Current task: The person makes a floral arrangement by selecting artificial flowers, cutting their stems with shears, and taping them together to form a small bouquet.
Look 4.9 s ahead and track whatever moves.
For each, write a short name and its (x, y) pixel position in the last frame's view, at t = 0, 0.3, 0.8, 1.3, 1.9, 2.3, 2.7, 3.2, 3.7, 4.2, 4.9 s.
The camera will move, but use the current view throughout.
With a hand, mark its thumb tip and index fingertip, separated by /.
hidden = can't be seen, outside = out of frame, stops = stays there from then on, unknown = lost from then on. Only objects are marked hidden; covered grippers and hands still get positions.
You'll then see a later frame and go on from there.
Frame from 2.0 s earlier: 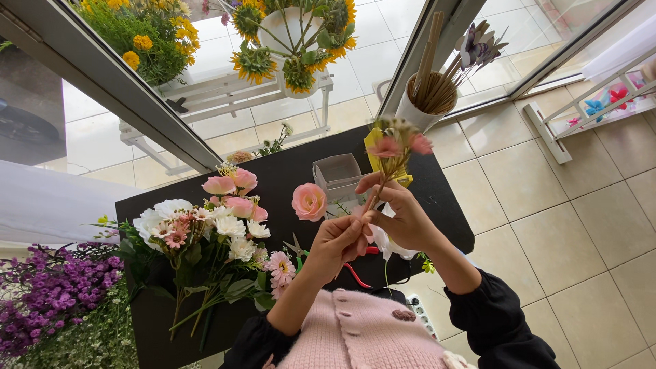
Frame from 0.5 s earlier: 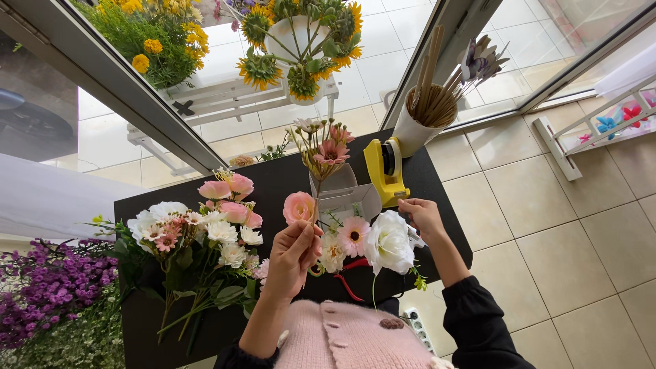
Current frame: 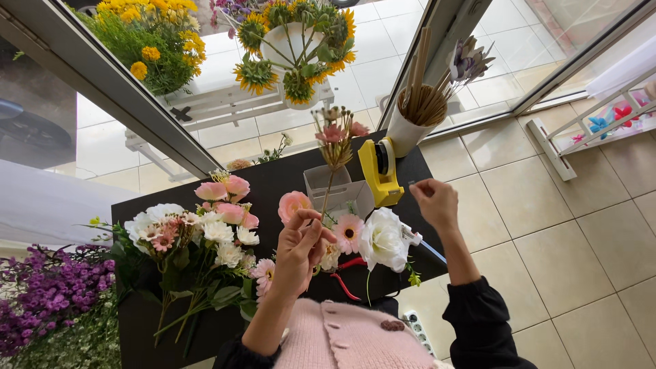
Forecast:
pink and white daisy sprig on a wooden stick: (333, 169) (353, 173) (375, 181) (377, 181) (378, 180) (381, 175) (386, 176) (399, 180) (385, 181) (374, 173) (373, 171)
small piece of clear tape: (412, 184) (373, 218) (352, 224) hidden hidden hidden hidden hidden hidden hidden hidden
left hand: (316, 220)/(318, 217) (336, 224)/(335, 221) (350, 233)/(351, 233) (344, 231)/(347, 232) (347, 233)/(355, 235) (351, 233)/(360, 235) (354, 230)/(359, 232) (361, 228)/(367, 231) (349, 225)/(359, 233) (343, 224)/(354, 235) (343, 226)/(358, 238)
right hand: (410, 188)/(411, 189) (376, 221)/(373, 224) (357, 222)/(356, 224) (349, 220)/(355, 225) (353, 227)/(356, 229) (354, 227)/(357, 227) (361, 220)/(358, 222) (369, 219)/(364, 222) (359, 223)/(356, 228) (352, 218)/(347, 215) (354, 214)/(347, 204)

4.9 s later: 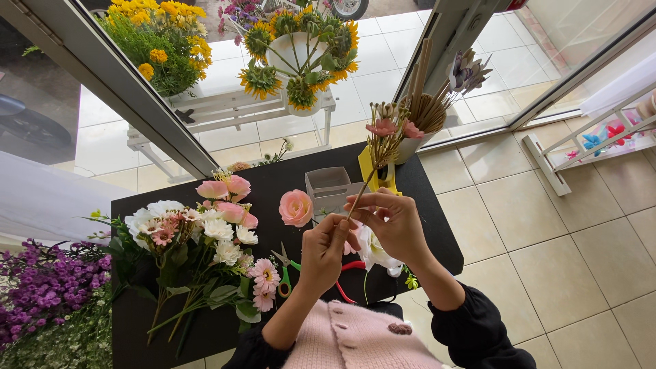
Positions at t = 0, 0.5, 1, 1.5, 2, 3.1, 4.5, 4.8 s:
pink and white daisy sprig on a wooden stick: (374, 169) (382, 175) (382, 175) (386, 179) (409, 199) (565, 233) (501, 241) (485, 270)
left hand: (344, 221)/(358, 234) (351, 223)/(360, 233) (351, 222)/(364, 236) (356, 232)/(365, 251) (367, 259)/(370, 269) (336, 262)/(342, 273) (299, 244)/(306, 237) (292, 257)/(300, 243)
right hand: (354, 211)/(347, 200) (360, 215)/(357, 219) (358, 215)/(354, 219) (361, 228)/(353, 234) (372, 249)/(365, 254) (505, 236)/(510, 231) (444, 236)/(448, 233) (432, 267)/(432, 267)

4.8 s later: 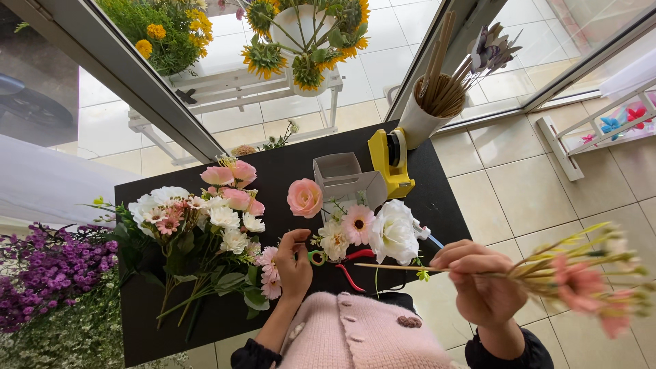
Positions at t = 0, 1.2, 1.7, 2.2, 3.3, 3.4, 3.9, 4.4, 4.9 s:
pink and white daisy sprig on a wooden stick: (516, 275) (401, 192) (403, 191) (394, 188) (378, 191) (377, 192) (375, 203) (381, 199) (389, 206)
left hand: (302, 248)/(310, 234) (325, 253)/(325, 244) (356, 273)/(356, 245) (360, 265)/(355, 243) (364, 257)/(361, 253) (362, 257)/(360, 253) (362, 257)/(359, 253) (362, 254)/(363, 251) (365, 252)/(365, 251)
right hand: (456, 269)/(456, 268) (375, 202)/(380, 203) (386, 198)/(383, 189) (383, 193)/(387, 188) (381, 201)/(373, 177) (379, 201)/(373, 176) (379, 213)/(372, 191) (371, 215)/(372, 176) (377, 214)/(377, 188)

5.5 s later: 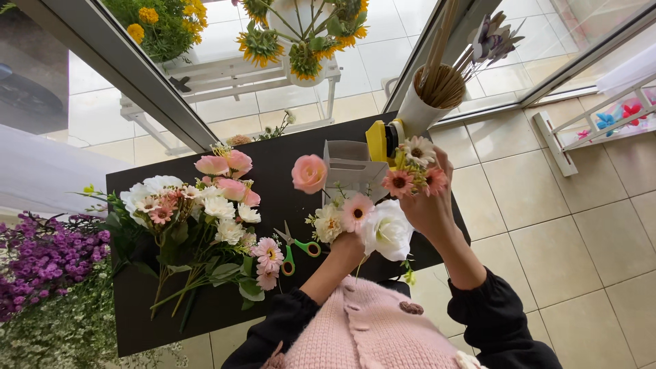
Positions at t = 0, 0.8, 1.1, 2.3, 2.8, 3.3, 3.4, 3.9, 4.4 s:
pink and white daisy sprig on a wooden stick: (415, 174) (379, 253) (177, 224) (189, 242) (186, 242) (178, 250) (180, 253) (190, 264) (191, 267)
red-handled cutting pliers: (365, 248) (365, 248) (365, 248) (335, 256) (329, 274) (277, 271) (273, 268) (266, 267) (271, 263)
left hand: (363, 249)/(356, 229) (342, 295)/(350, 268) (237, 242)/(232, 236) (232, 242)/(226, 240) (230, 239)/(223, 238) (222, 244)/(216, 244) (223, 247)/(218, 246) (232, 253)/(227, 254) (233, 254)/(229, 255)
right hand: (395, 180)/(397, 160) (368, 276)/(350, 261) (316, 299)/(316, 286) (340, 259)/(338, 244) (327, 281)/(326, 268) (284, 288)/(273, 265) (278, 287)/(267, 263) (271, 284)/(262, 260) (273, 283)/(269, 253)

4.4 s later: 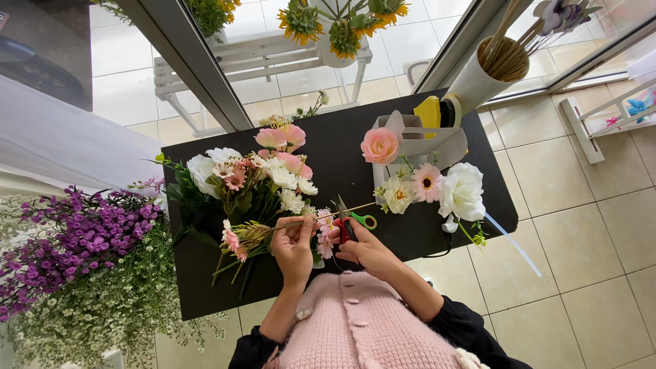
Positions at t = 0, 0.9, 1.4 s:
right hand: (343, 249)/(335, 221) (341, 228)/(334, 230) (345, 235)/(334, 225)

